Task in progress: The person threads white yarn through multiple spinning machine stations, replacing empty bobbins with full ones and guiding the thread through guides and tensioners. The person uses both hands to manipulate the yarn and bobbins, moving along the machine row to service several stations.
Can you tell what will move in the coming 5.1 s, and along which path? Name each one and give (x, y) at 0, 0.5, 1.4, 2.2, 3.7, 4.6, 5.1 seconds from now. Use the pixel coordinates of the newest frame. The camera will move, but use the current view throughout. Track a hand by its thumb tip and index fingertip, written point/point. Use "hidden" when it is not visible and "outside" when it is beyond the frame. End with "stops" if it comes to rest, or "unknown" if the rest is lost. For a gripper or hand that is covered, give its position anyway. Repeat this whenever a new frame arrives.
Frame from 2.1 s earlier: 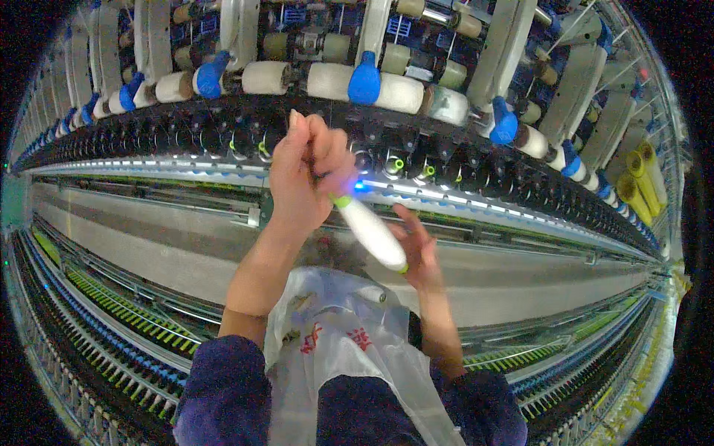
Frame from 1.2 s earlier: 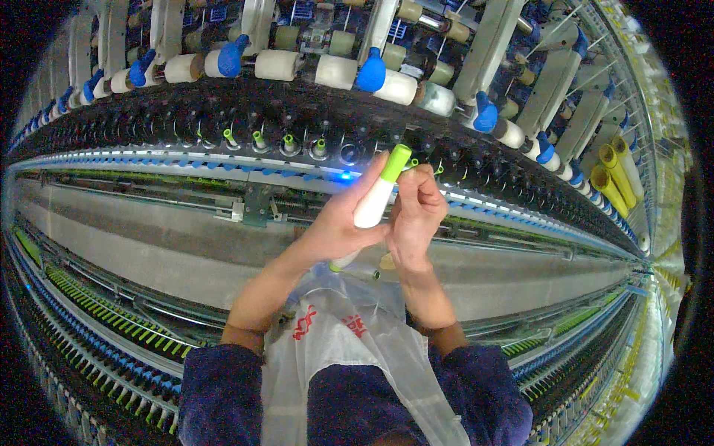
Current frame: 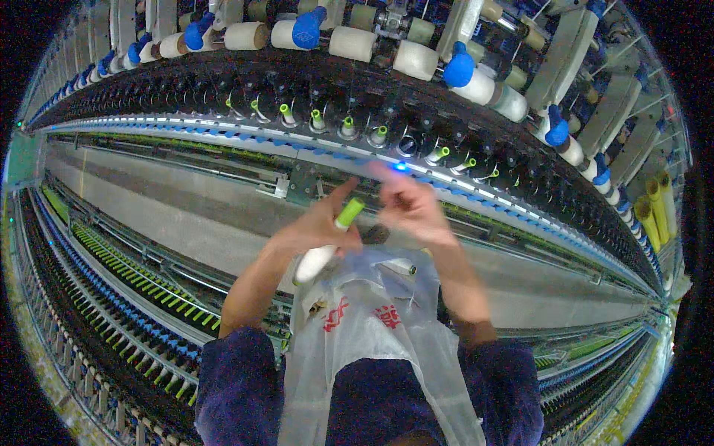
white yarn bobbin on green tube: (328, 243) (341, 260) (297, 228) (266, 218) (423, 138) (409, 148) (409, 148)
left hand: (356, 247)/(356, 189) (373, 251)/(389, 216) (320, 228)/(322, 221) (259, 184)/(273, 172) (418, 147)/(421, 128) (385, 205)/(383, 206) (460, 127)/(460, 114)
right hand: (377, 210)/(373, 184) (372, 227)/(374, 227) (478, 199)/(479, 191) (403, 199)/(402, 180) (437, 104)/(431, 123) (421, 159)/(418, 167) (500, 63)/(504, 52)

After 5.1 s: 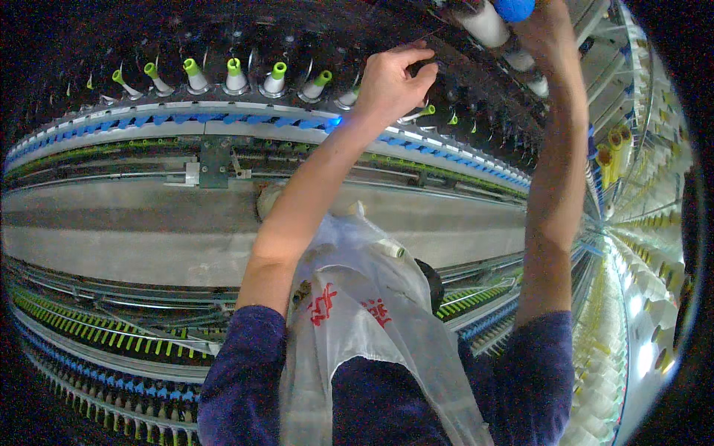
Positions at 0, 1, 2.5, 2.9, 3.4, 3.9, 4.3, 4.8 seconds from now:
yellow roving tube: hidden hidden (596, 343) (597, 342) (582, 324) (577, 311) (572, 319) (569, 322)
left hand: (438, 68)/(433, 53) (501, 266)/(496, 263) (557, 363)/(555, 364) (556, 384)/(556, 386) (576, 309)/(573, 316) (569, 296)/(565, 303) (564, 303)/(562, 308) (564, 308)/(562, 315)
right hand: (508, 4)/outside (519, 282)/(534, 271) (572, 337)/(572, 341) (598, 336)/(597, 340) (590, 327)/(588, 330) (592, 325)/(588, 330) (589, 320)/(587, 329) (583, 330)/(583, 335)

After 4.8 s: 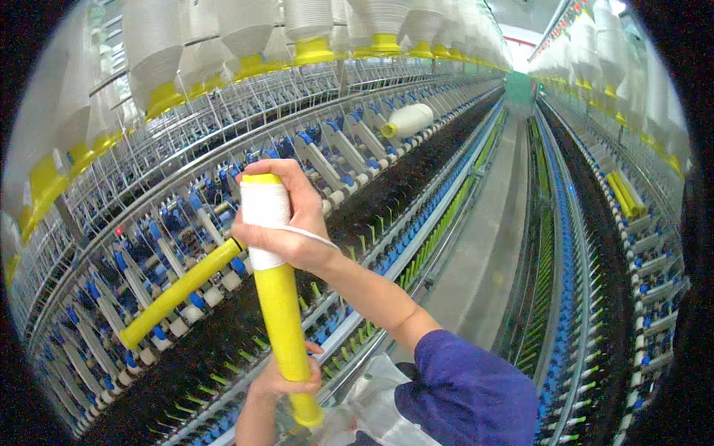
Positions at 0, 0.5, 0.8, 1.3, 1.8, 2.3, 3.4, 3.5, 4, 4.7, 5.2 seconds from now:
yellow roving tube: (279, 299) (272, 288) (248, 279) (179, 278) stops
wad of leftover white roving: (266, 217) (263, 210) (303, 151) (287, 261) (257, 361) hidden hidden hidden hidden hidden hidden
white roving strand: hidden hidden hidden hidden hidden hidden hidden hidden (157, 68) (183, 31) (204, 166)
left hand: (309, 365)/(304, 333) (293, 361)/(285, 339) (222, 332)/(202, 309) (318, 316)/(325, 316) (224, 342)/(243, 342) (285, 402)/(288, 407) (83, 72)/(61, 73) (109, 67)/(82, 61) (183, 8)/outside (171, 100)/(172, 100) (220, 173)/(214, 173)
right hand: (247, 214)/(264, 167) (243, 219)/(250, 182) (283, 163)/(298, 150) (278, 245)/(278, 251) (272, 318)/(249, 302) (17, 177)/(34, 127) (194, 37)/(192, 34) (195, 29)/(191, 29) outside (176, 36)/(183, 27) (199, 160)/(206, 155)

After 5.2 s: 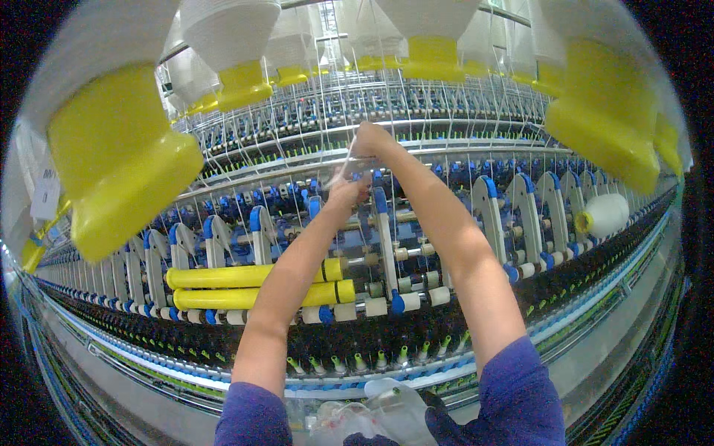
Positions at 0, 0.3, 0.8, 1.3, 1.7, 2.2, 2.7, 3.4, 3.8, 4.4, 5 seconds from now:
wad of leftover white roving: hidden hidden hidden hidden hidden hidden hidden (195, 390) outside hidden hidden
full white roving bobbin with yellow base: (106, 100) (106, 100) (106, 100) (106, 100) (106, 100) (46, 172) (120, 108) hidden hidden hidden hidden
white roving strand: (347, 162) (351, 164) (364, 188) (378, 204) (377, 210) (377, 221) (376, 242) hidden hidden hidden hidden
left hand: (368, 176)/(362, 171) (373, 188)/(370, 194) (354, 169)/(362, 175) (365, 195)/(366, 202) (353, 234)/(348, 234) (318, 236)/(314, 231) (359, 279)/(356, 272) (172, 420)/(177, 382) outside outside unknown
right hand: (348, 148)/(361, 144) (367, 166)/(377, 168) (370, 205)/(373, 203) (385, 197)/(387, 208) (205, 203)/(241, 147) (70, 227)/(120, 165) (383, 308)/(382, 203) (183, 352)/(172, 369) outside (114, 419)/(118, 423) (89, 433)/(91, 435)

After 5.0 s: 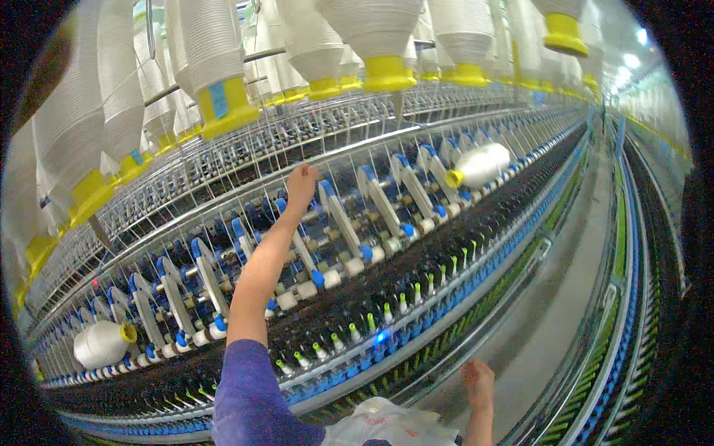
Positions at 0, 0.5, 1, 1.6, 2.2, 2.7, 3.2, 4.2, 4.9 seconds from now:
white roving strand: hidden hidden hidden hidden hidden hidden hidden (301, 149) (311, 189)
left hand: (312, 168)/(310, 171) (296, 174)/(291, 171) (287, 143)/(285, 134) (276, 19)/(269, 22) (266, 47)/(266, 44) (287, 28)/(269, 32) (267, 25)/(267, 28) (311, 176)/(310, 180) (306, 179)/(315, 184)
right hand: (472, 359)/(467, 359) (323, 211)/(321, 203) (298, 180)/(298, 170) (283, 97)/(293, 90) (292, 99)/(292, 94) (288, 97)/(299, 89) (307, 98)/(296, 104) (285, 130)/(293, 133) (323, 209)/(323, 206)

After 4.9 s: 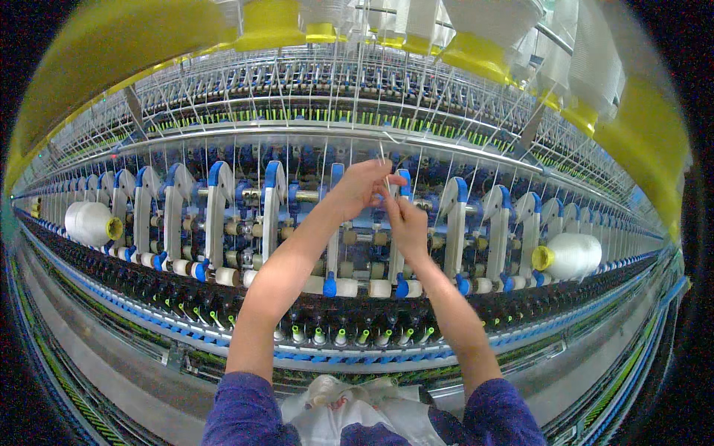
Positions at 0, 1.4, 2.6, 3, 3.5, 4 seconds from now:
white roving strand: (385, 173) (390, 188) (383, 181) (384, 199) (386, 204) (384, 197)
left hand: (384, 159)/(392, 168) (394, 211)/(390, 217) (381, 210)/(379, 217) (381, 233)/(384, 237) (377, 205)/(371, 209) (376, 214)/(374, 218)
right hand: (385, 206)/(388, 200) (405, 226)/(406, 236) (434, 156)/(420, 173) (389, 243)/(398, 236) (402, 268)/(396, 280) (402, 268)/(397, 280)

